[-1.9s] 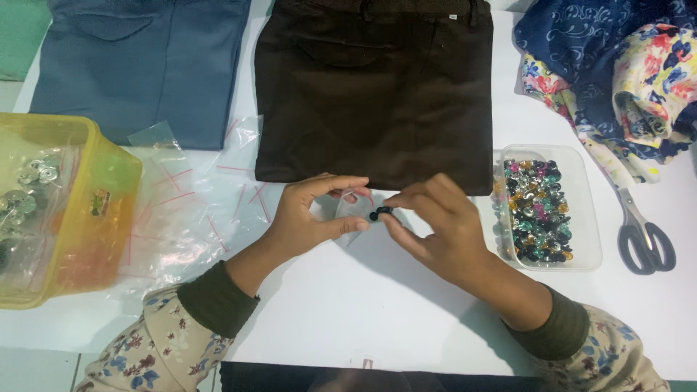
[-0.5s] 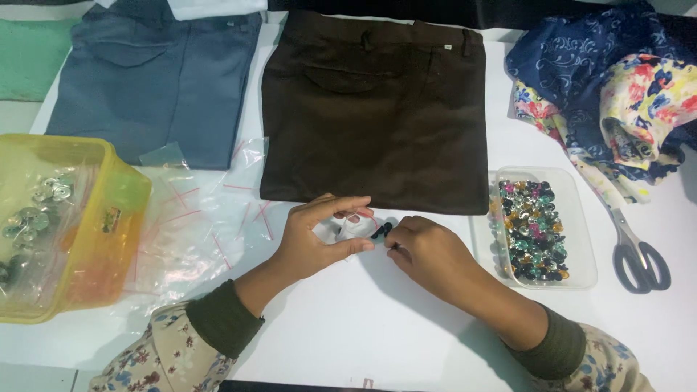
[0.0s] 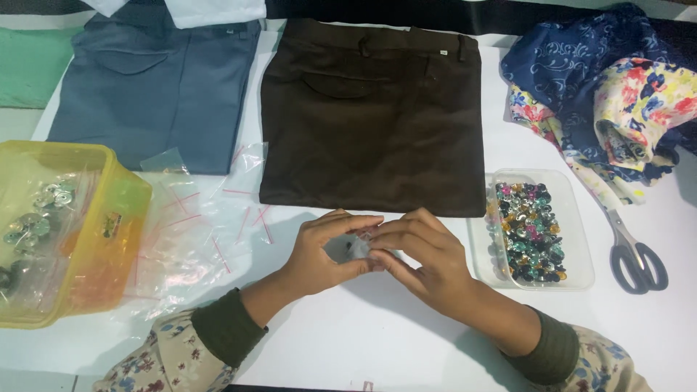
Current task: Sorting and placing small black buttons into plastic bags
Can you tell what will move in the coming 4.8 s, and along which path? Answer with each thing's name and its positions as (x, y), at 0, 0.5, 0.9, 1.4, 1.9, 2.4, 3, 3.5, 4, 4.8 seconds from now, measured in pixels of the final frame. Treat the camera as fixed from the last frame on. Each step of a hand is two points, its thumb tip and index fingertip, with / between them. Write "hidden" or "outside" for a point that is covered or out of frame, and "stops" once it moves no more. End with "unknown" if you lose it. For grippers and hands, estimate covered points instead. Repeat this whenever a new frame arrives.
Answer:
small clear zip bag: (354, 247) (353, 236) (352, 236) (361, 242) (345, 225) (354, 230) (344, 221) (340, 218) (359, 235) (336, 212)
small black button: hidden hidden hidden hidden (373, 241) (373, 241) (373, 241) (373, 241) (366, 242) (358, 243)
small black button: hidden hidden hidden hidden (385, 237) (392, 219) (387, 226) (384, 231) (382, 235) hidden
left hand: (385, 266)/(381, 218) (372, 247)/(366, 203) (371, 245)/(365, 204) (381, 256)/(376, 209) (365, 232)/(351, 185) (373, 237)/(358, 189) (362, 223)/(341, 177) (359, 221)/(336, 174) (376, 246)/(359, 194) (349, 215)/(319, 166)
right hand: (370, 250)/(366, 244) (387, 248)/(383, 231) (389, 239)/(383, 232) (378, 245)/(373, 239) (383, 246)/(374, 233) (393, 225)/(382, 213) (381, 241)/(376, 213) (382, 238)/(376, 212) (390, 235)/(385, 217) (370, 247)/(362, 243)

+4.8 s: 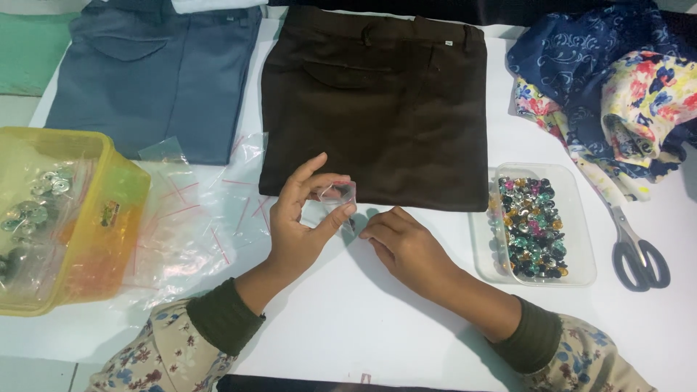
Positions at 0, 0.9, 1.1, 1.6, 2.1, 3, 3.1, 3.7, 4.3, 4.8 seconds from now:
small clear zip bag: (340, 205) (362, 228) (358, 230) (354, 236) (348, 233) (193, 239) (148, 248) (31, 178) (43, 178) (43, 178)
left hand: (353, 207)/(324, 157) (384, 241)/(354, 179) (377, 234)/(364, 186) (367, 226)/(360, 191) (349, 214)/(349, 204) (179, 259)/(156, 225) (121, 273)/(94, 241) outside/(1, 165) outside (355, 177)/(359, 157)
right hand: (373, 240)/(365, 236) (371, 244)/(370, 224) (366, 247)/(370, 235) (374, 231)/(376, 225) (363, 230)/(362, 210) (215, 209)/(213, 173) (163, 214)/(151, 187) (59, 185)/(56, 190) (81, 147)/(49, 141) (457, 179)/(450, 152)

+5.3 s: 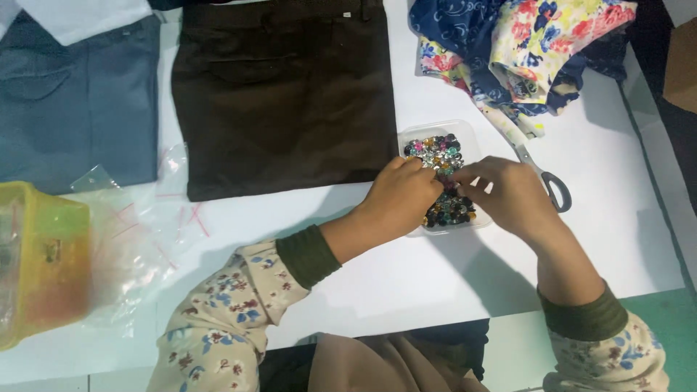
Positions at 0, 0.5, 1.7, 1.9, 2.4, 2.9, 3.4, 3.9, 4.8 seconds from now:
small black button: hidden hidden (373, 206) (325, 207) (288, 201) stops
small black button: hidden hidden (431, 196) (357, 223) (296, 201) stops
left hand: (425, 195)/(428, 195) (438, 188)/(435, 187) (370, 208)/(370, 203) (323, 207)/(324, 205) (284, 204)/(285, 197) (284, 206)/(285, 199) (309, 206)/(311, 202) (415, 170)/(410, 172) (414, 176)/(415, 168)
right hand: (462, 190)/(454, 175) (453, 199)/(450, 191) (431, 198)/(446, 185) (349, 223)/(358, 216) (297, 199)/(297, 199) (299, 199)/(296, 199) (328, 193)/(324, 191) (429, 161)/(419, 155) (434, 170)/(431, 163)

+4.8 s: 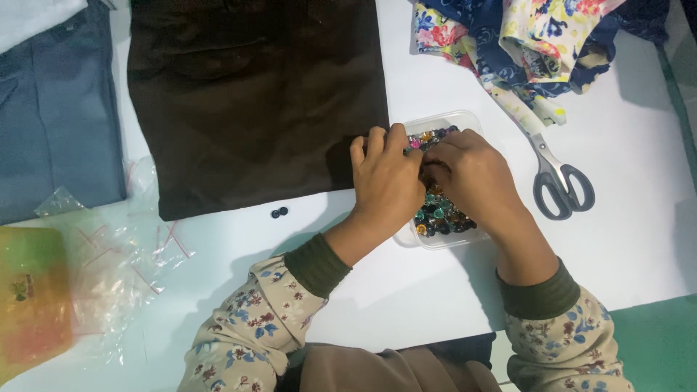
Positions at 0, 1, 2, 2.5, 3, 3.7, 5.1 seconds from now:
small black button: hidden (316, 237) (282, 219) stops
left hand: (412, 174)/(413, 166) (278, 225)/(278, 221) (263, 224)/(258, 226) (262, 224)/(258, 225) (337, 223)/(339, 217) (411, 146)/(416, 156) (411, 156)/(416, 154)
right hand: (435, 167)/(431, 158) (315, 240)/(314, 247) (281, 224)/(273, 220) (284, 226)/(277, 222) (365, 176)/(356, 172) (458, 134)/(446, 130) (440, 152)/(441, 149)

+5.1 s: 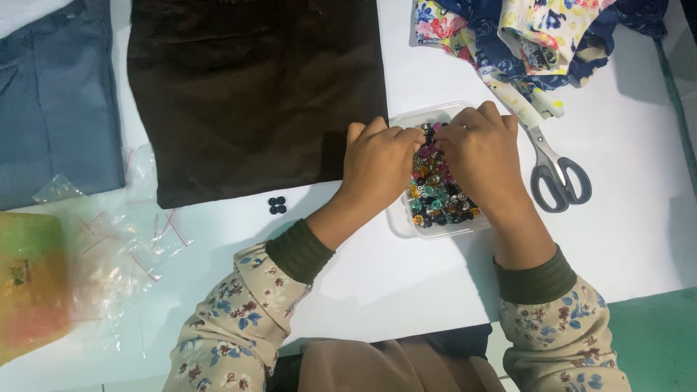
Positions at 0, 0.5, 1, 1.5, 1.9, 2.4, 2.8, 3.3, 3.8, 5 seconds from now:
small black button: hidden hidden hidden hidden hidden (336, 200) (284, 214) (282, 217) hidden (284, 217)
left hand: (412, 145)/(418, 143) (415, 151)/(425, 144) (405, 154)/(408, 153) (403, 150)/(408, 149) (415, 160)/(414, 152) (274, 214)/(268, 213) (271, 227)/(263, 225) (269, 227)/(261, 223) (327, 223)/(328, 218) (418, 148)/(420, 142)
right hand: (441, 142)/(442, 139) (443, 141)/(444, 140) (443, 143)/(445, 139) (444, 140)/(445, 138) (444, 135)/(445, 131) (343, 185)/(349, 205) (283, 215)/(281, 217) (286, 218)/(282, 217) (357, 174)/(348, 170) (437, 140)/(439, 132)

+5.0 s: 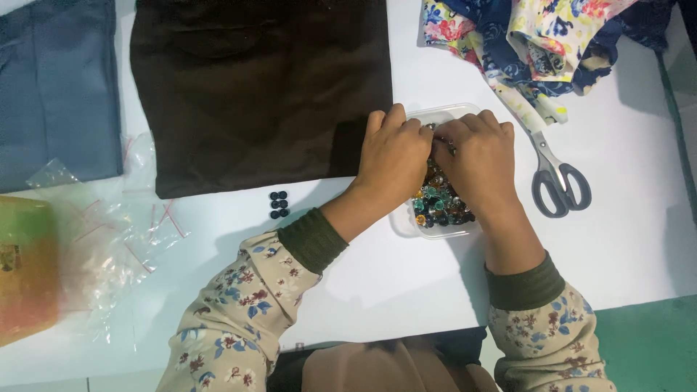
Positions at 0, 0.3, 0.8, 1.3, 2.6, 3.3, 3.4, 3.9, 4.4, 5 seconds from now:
small clear zip bag: hidden hidden hidden hidden (99, 279) (63, 317) (54, 322) (108, 299) (194, 262) (227, 221)
small black button: hidden hidden (336, 206) (286, 227) stops
left hand: (420, 150)/(422, 144) (413, 170)/(415, 157) (259, 230)/(254, 222) (267, 240)/(261, 232) (101, 288)/(79, 269) (21, 317)/(29, 313) (5, 325)/(22, 317) (38, 298)/(52, 289) (188, 261)/(163, 231) (224, 203)/(220, 202)
right hand: (439, 143)/(441, 136) (441, 139)/(443, 132) (334, 214)/(329, 214) (283, 230)/(273, 227) (111, 275)/(85, 266) (74, 300)/(61, 290) (75, 318)/(70, 290) (120, 287)/(121, 277) (191, 239)/(174, 215) (235, 202)/(217, 177)

